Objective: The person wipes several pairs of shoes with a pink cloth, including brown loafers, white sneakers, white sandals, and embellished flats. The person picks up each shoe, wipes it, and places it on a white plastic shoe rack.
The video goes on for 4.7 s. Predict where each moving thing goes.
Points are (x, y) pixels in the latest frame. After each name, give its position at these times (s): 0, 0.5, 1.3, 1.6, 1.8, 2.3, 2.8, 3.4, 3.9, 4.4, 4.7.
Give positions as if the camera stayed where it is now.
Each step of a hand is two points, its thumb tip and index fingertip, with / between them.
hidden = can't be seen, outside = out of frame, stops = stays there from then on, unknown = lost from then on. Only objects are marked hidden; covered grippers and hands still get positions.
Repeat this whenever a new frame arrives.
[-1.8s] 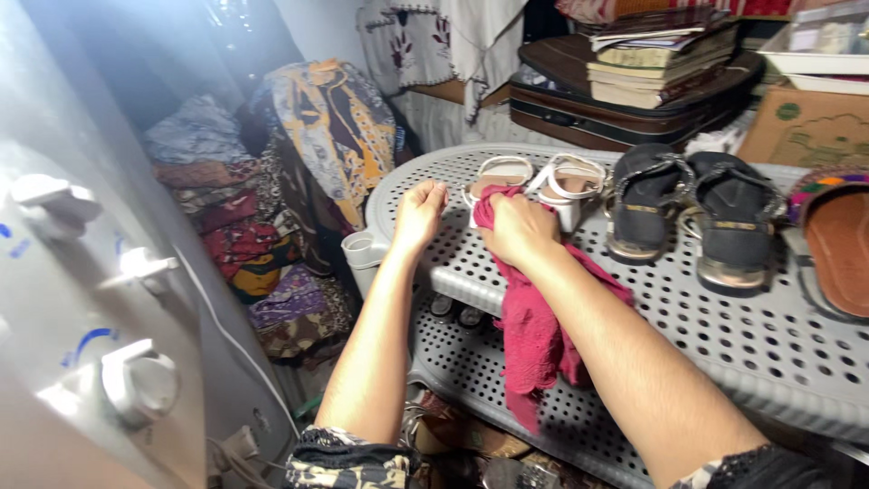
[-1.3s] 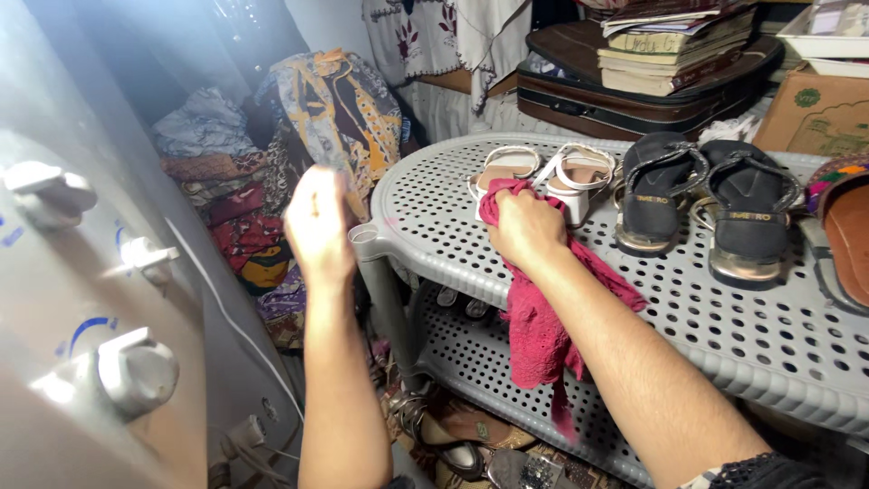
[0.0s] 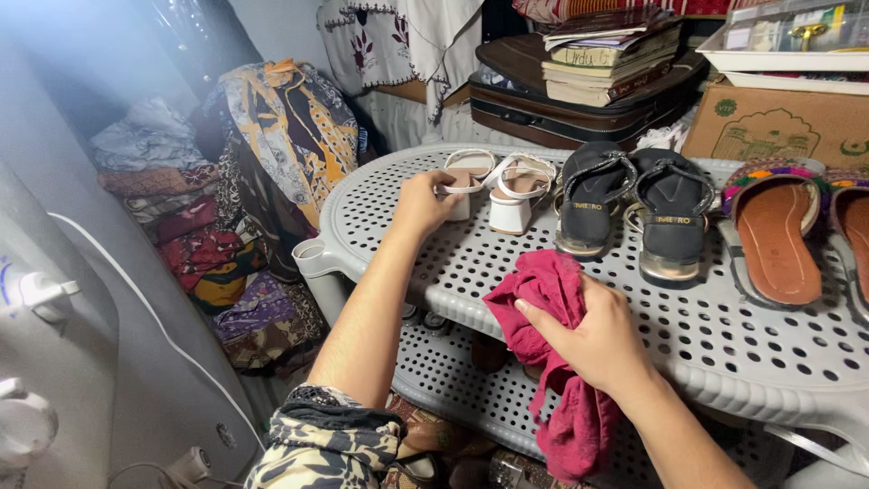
pink cloth: (557, 346) (561, 340) (605, 456) outside outside outside outside outside outside outside outside
white block-heel sandal: (463, 182) (469, 173) (554, 253) stops
left hand: (463, 198)/(454, 177) (513, 223)/(489, 169) (563, 402)/(556, 381) (575, 487)/(567, 471) outside outside outside outside outside outside outside
right hand: (526, 306)/(540, 279) (543, 306)/(558, 283) outside/(612, 445) outside outside outside outside outside outside outside outside

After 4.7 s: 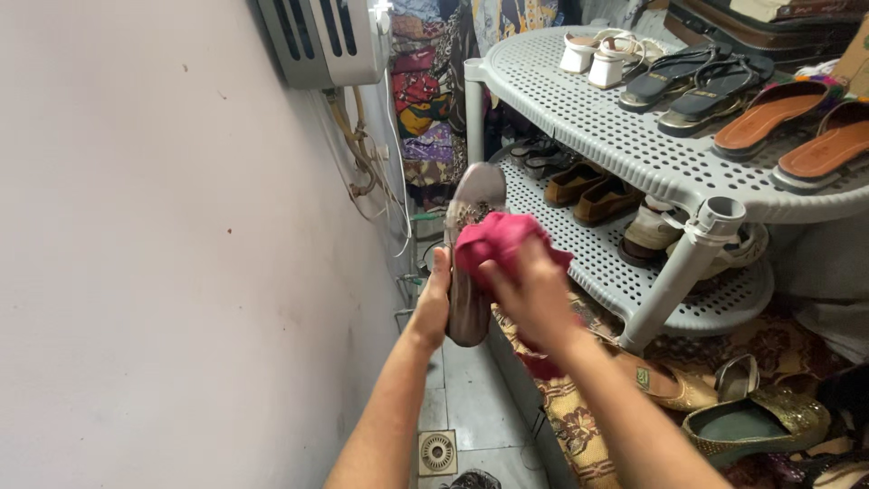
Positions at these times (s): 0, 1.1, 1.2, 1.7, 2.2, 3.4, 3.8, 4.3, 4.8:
pink cloth: (502, 258) (475, 350) (481, 363) (503, 353) (476, 380) (520, 318) (516, 275) (535, 285) (519, 354)
silver embellished flat sandal: (471, 258) (435, 223) (447, 222) (482, 245) (396, 227) (468, 278) (474, 266) (494, 269) (484, 257)
left hand: (441, 255)/(467, 242) (412, 233)/(461, 235) (431, 237)/(470, 252) (488, 282)/(482, 275) (374, 239)/(423, 235) (476, 278)/(463, 242) (480, 281)/(481, 255) (501, 291)/(496, 247) (480, 278)/(474, 252)
right hand: (492, 269)/(505, 246) (461, 336)/(484, 310) (462, 327)/(489, 310) (485, 290)/(493, 284) (476, 362)/(483, 351) (503, 282)/(493, 251) (532, 261)/(531, 244) (518, 250)/(531, 213) (500, 281)/(496, 282)

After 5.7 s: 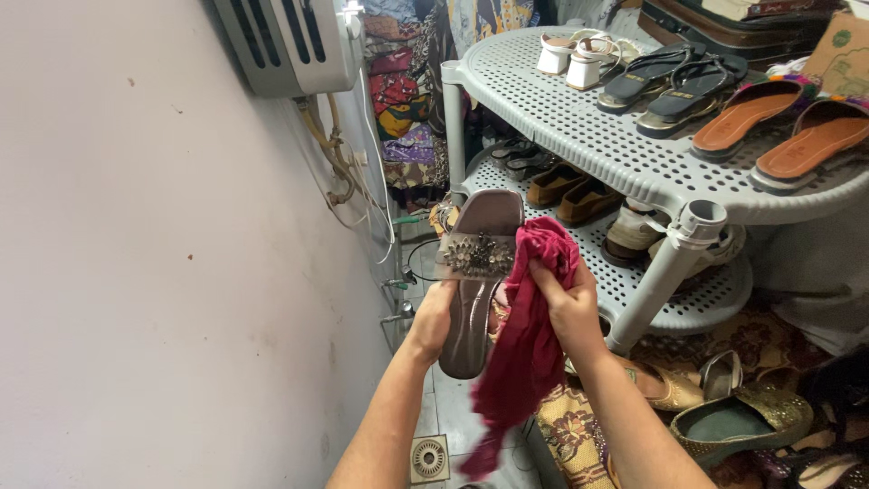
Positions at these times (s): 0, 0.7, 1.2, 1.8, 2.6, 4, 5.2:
pink cloth: (527, 333) (544, 326) (572, 313) (607, 354) (534, 253) (589, 206) (635, 191)
silver embellished flat sandal: (475, 278) (498, 284) (531, 287) (517, 273) (503, 242) (581, 88) (659, 68)
left hand: (451, 273)/(489, 292) (501, 282)/(497, 312) (530, 296)/(513, 314) (510, 278)/(506, 299) (502, 242)/(497, 266) (544, 122)/(550, 136) (652, 101)/(641, 73)
right hand: (538, 262)/(535, 245) (543, 298)/(549, 264) (561, 302)/(572, 269) (600, 292)/(603, 270) (545, 271)/(546, 243) (598, 173)/(609, 174) (640, 156)/(662, 158)

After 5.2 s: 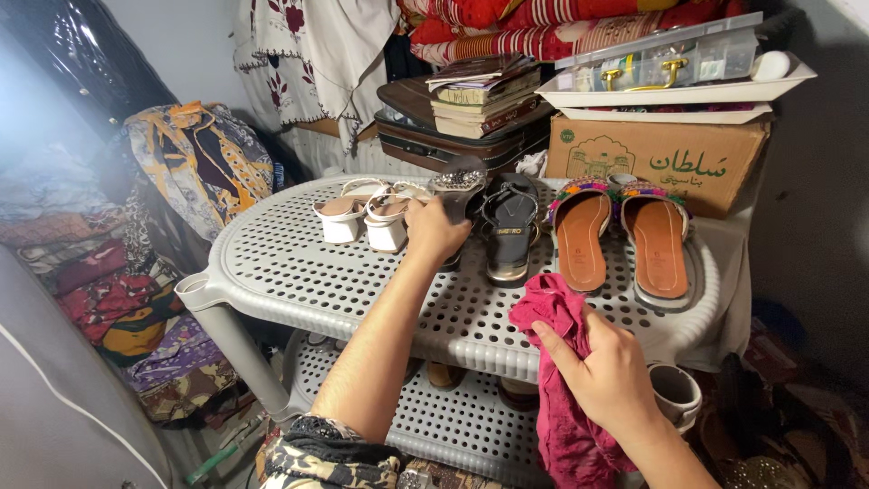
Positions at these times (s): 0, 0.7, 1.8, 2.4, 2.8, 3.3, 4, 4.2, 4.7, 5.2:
pink cloth: (563, 374) (570, 380) (513, 486) outside outside outside outside outside outside outside
silver embellished flat sandal: (456, 197) (452, 215) hidden (480, 206) stops
left hand: (467, 226)/(438, 202) (454, 233)/(425, 215) outside outside/(401, 454) outside outside outside outside outside outside
right hand: (542, 331)/(555, 315) (555, 344)/(573, 329) outside/(511, 451) outside outside outside outside outside outside outside

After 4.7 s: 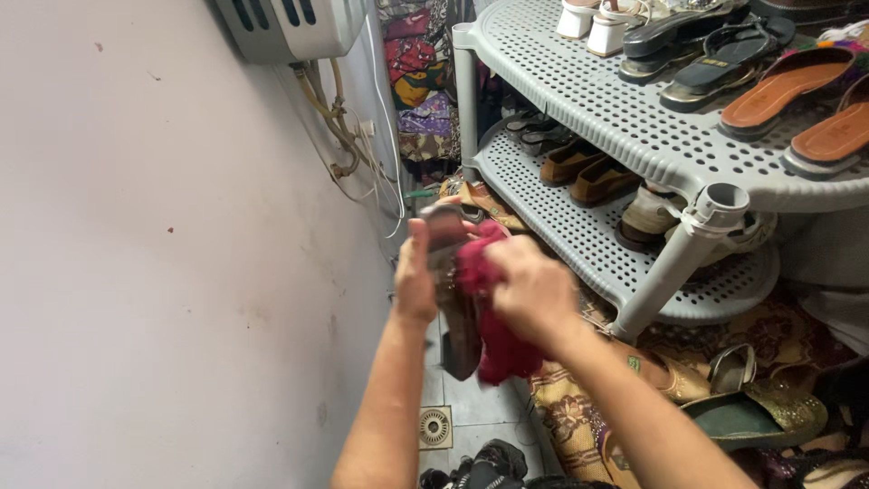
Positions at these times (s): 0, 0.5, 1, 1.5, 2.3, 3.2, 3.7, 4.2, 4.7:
pink cloth: (492, 306) (489, 290) (446, 317) (441, 322) (446, 331) (457, 337) (444, 321) (476, 340) (461, 350)
silver embellished flat sandal: (455, 292) (428, 288) (380, 246) (402, 249) (403, 235) (426, 234) (432, 241) (465, 239) (382, 229)
left hand: (408, 219)/(454, 200) (357, 208)/(416, 188) (315, 208)/(364, 180) (350, 212)/(383, 189) (355, 206)/(390, 180) (413, 219)/(422, 183) (382, 207)/(441, 188) (437, 212)/(468, 195) (281, 186)/(330, 153)
right hand: (492, 279)/(492, 261) (473, 262)/(464, 240) (462, 341)/(430, 299) (447, 331)/(422, 281) (456, 341)/(415, 270) (463, 329)/(454, 256) (459, 347)/(448, 278) (452, 315)/(458, 269) (459, 328)/(459, 290)

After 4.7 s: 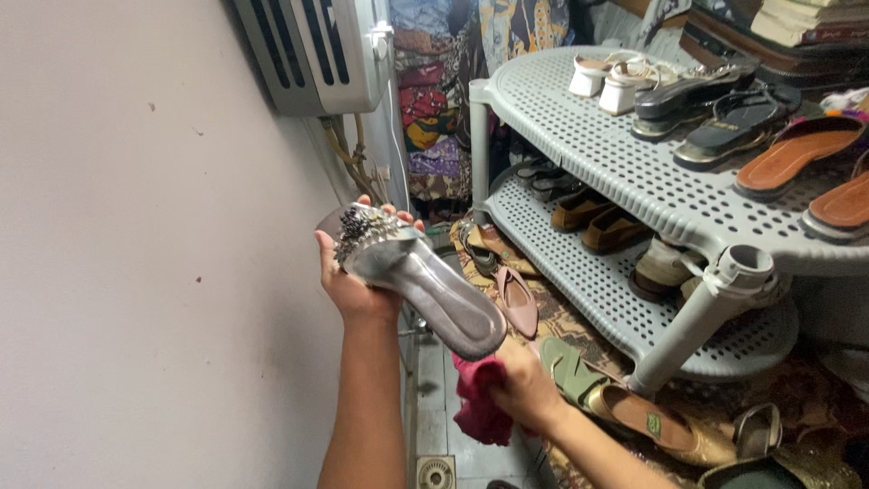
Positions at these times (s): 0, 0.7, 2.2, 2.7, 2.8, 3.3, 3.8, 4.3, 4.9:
pink cloth: (482, 397) (471, 332) (529, 353) (544, 330) (538, 336) (532, 357) (542, 349) (541, 356) (557, 329)
silver embellished flat sandal: (411, 276) (454, 311) (494, 316) (522, 276) (518, 282) (503, 282) (505, 284) (510, 294) (489, 291)
left hand: (314, 231)/(361, 199) (412, 253)/(443, 242) (432, 253)/(444, 251) (499, 296)/(496, 279) (498, 297)/(496, 284) (489, 288)/(500, 278) (490, 290)/(510, 288) (480, 284)/(524, 289) (413, 278)/(485, 249)
right hand: (480, 373)/(481, 333) (482, 350)/(464, 324) (526, 305)/(516, 287) (544, 303)/(547, 286) (541, 307)/(539, 293) (527, 310)/(521, 300) (541, 304)/(527, 299) (526, 308)/(524, 300) (571, 280)/(561, 274)

